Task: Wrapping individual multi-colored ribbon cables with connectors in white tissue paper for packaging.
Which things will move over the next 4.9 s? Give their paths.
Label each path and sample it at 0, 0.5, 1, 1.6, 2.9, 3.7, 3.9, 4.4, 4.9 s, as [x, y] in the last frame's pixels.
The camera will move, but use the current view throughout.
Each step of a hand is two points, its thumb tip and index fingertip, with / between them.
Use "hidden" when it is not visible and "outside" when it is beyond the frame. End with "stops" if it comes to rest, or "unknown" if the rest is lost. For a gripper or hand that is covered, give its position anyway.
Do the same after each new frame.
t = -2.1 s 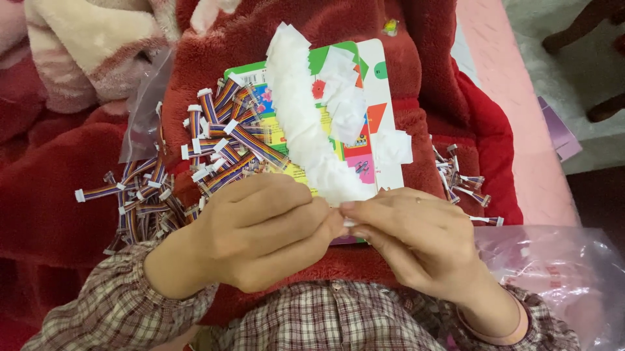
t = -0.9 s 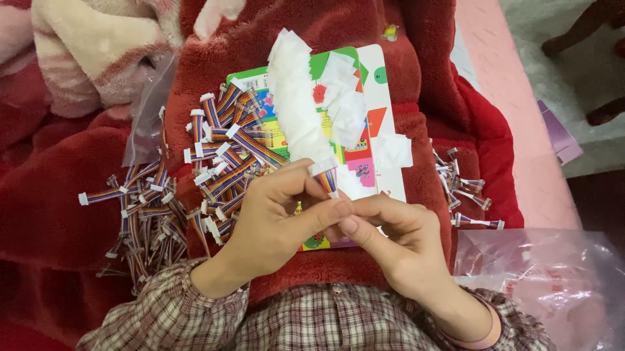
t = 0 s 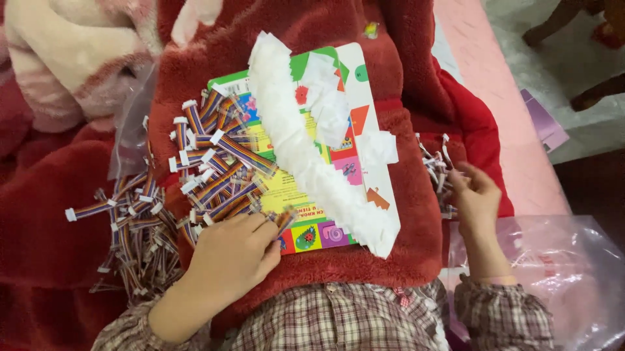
rainbow ribbon cable with white connectors: [447, 158] [431, 157] stops
rainbow ribbon cable with white connectors: [273, 226] [311, 220] [319, 211] [356, 182] [361, 179] [361, 175] [371, 170] [367, 183] [350, 181]
small white tissue square: hidden hidden hidden hidden hidden [327, 136] [327, 146] [327, 185] [348, 208]
left hand: [275, 241]/[268, 238] [318, 235]/[325, 201] [306, 195]/[317, 149] [312, 161]/[319, 151] [313, 125]/[313, 127] [324, 150]/[326, 146] [348, 175]/[362, 175] [336, 196]/[308, 108] [341, 207]/[333, 205]
right hand: [454, 175]/[457, 165] [332, 232]/[307, 229] [325, 227]/[305, 232] [365, 189]/[355, 195] [366, 180]/[353, 182] [364, 177]/[350, 178] [377, 174]/[366, 174] [376, 195]/[362, 202] [358, 200]/[345, 184]

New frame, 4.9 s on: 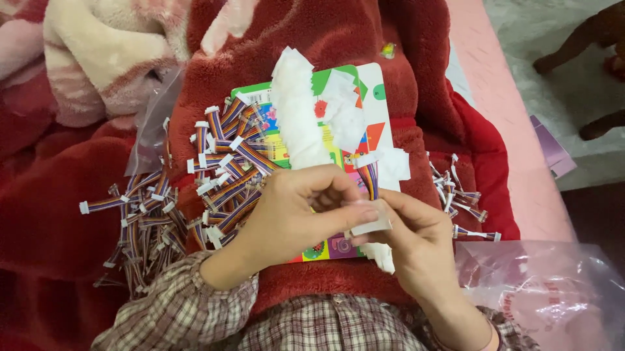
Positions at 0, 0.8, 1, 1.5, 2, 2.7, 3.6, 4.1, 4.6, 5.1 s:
rainbow ribbon cable with white connectors: [372, 191] [367, 191] [366, 189] [362, 192] [362, 218] [346, 228] [352, 242] [355, 229] [348, 230] [361, 235]
small white tissue square: [369, 217] [362, 208] [360, 206] [352, 210] [353, 198] [349, 223] [352, 242] [352, 229] [345, 230] [361, 235]
left hand: [365, 216]/[358, 213] [368, 203]/[353, 203] [367, 201]/[352, 199] [373, 204]/[356, 193] [332, 191]/[346, 232] [334, 236]/[341, 234] [343, 244]/[339, 245] [347, 235]/[351, 229] [339, 239]/[343, 231] [347, 243]/[360, 233]
right hand: [378, 210]/[364, 194] [374, 216]/[361, 195] [376, 219]/[361, 195] [375, 220]/[371, 202] [365, 232]/[371, 221] [359, 243]/[365, 238] [369, 253]/[362, 241] [367, 238]/[365, 233] [360, 234]/[361, 221] [369, 247]/[371, 243]

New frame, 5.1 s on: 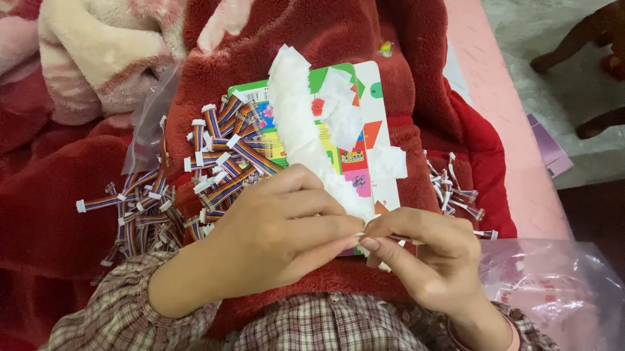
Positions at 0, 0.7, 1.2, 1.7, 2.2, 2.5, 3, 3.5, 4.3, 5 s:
rainbow ribbon cable with white connectors: [359, 234] [363, 235] [345, 223] [342, 219] [346, 222] [351, 215] [454, 192] hidden hidden hidden
rainbow ribbon cable with white connectors: hidden hidden hidden hidden hidden hidden hidden [253, 222] [297, 240] [329, 238]
small white tissue square: [359, 234] [361, 235] [349, 228] [349, 226] [349, 224] hidden hidden hidden hidden hidden
left hand: [346, 242]/[359, 231] [347, 236]/[345, 234] [348, 243]/[345, 238] [359, 238]/[345, 230] [355, 243]/[337, 235] [352, 236]/[349, 233] [256, 233]/[252, 233] [265, 238]/[256, 235] [290, 241]/[286, 244] [308, 216]/[321, 192]
right hand: [368, 246]/[370, 241] [366, 244]/[364, 237] [357, 249]/[340, 244] [344, 252]/[333, 237] [352, 246]/[335, 245] [356, 240]/[345, 229] [459, 197]/[458, 189] [440, 164]/[437, 148] [345, 210]/[312, 215] [342, 229]/[318, 209]

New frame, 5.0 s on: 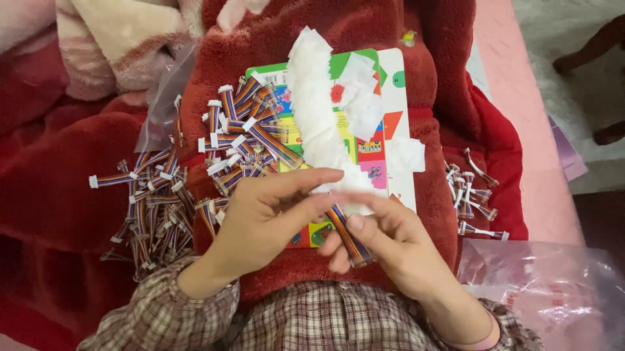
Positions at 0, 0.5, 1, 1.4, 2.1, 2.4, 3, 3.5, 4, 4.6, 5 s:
rainbow ribbon cable with white connectors: [343, 228] [339, 245] [363, 210] [389, 201] [392, 201] [391, 199] [411, 168] [412, 189] [382, 182] [378, 185] [373, 187]
small white tissue square: hidden hidden hidden hidden hidden [363, 105] [353, 200] [358, 178] [375, 204] [368, 199] [360, 202]
left hand: [323, 205]/[338, 181] [341, 259]/[339, 240] [344, 191]/[356, 184] [349, 112]/[355, 112] [351, 107]/[354, 108] [356, 115]/[354, 107] [359, 211]/[361, 205] [360, 185]/[359, 128] [380, 206]/[369, 206] [375, 198]/[362, 200] [377, 199]/[354, 201]
right hand: [356, 219]/[332, 199] [353, 262]/[335, 277] [369, 228]/[354, 229] [390, 213]/[379, 219] [394, 211]/[382, 219] [393, 211]/[381, 219] [416, 176]/[399, 181] [416, 204]/[400, 215] [383, 210]/[373, 190] [386, 216]/[364, 197] [381, 218]/[380, 202]

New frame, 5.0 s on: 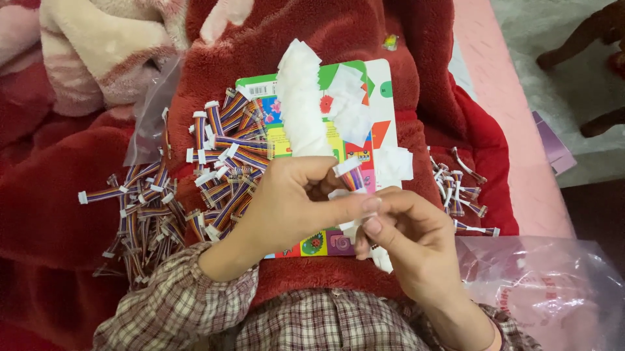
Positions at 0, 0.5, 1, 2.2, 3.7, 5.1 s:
rainbow ribbon cable with white connectors: [361, 195] [352, 227] [348, 235] [357, 231] [350, 227] [364, 231]
small white tissue square: [350, 211] [354, 210] [349, 226] [355, 231] [347, 227] [355, 228]
left hand: [366, 207]/[343, 209] [318, 210]/[328, 242] [336, 245]/[338, 242] [333, 237]/[338, 227] [338, 232]/[345, 225] [346, 236]/[345, 222]
right hand: [371, 225]/[369, 210] [362, 242]/[366, 232] [360, 254]/[362, 248] [369, 248]/[359, 232] [365, 239]/[361, 222] [366, 243]/[368, 220]

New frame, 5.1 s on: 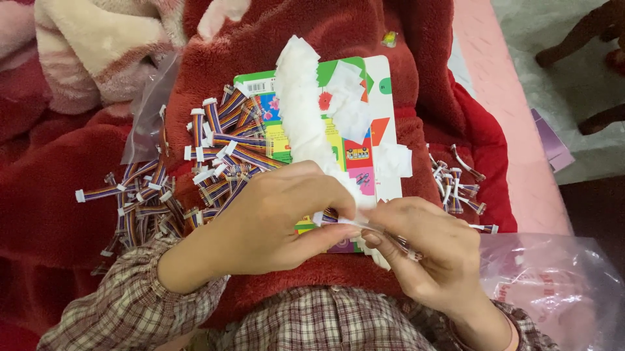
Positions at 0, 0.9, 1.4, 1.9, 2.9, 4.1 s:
left hand: [346, 231]/[345, 217] [349, 235]/[360, 204] [349, 234]/[356, 215] [348, 237]/[352, 226] [347, 237]/[354, 226] [351, 227]/[360, 199]
right hand: [366, 239]/[368, 216] [370, 239]/[369, 214] [375, 237]/[392, 226] [369, 240]/[373, 230] [373, 240]/[380, 231] [368, 236]/[380, 230]

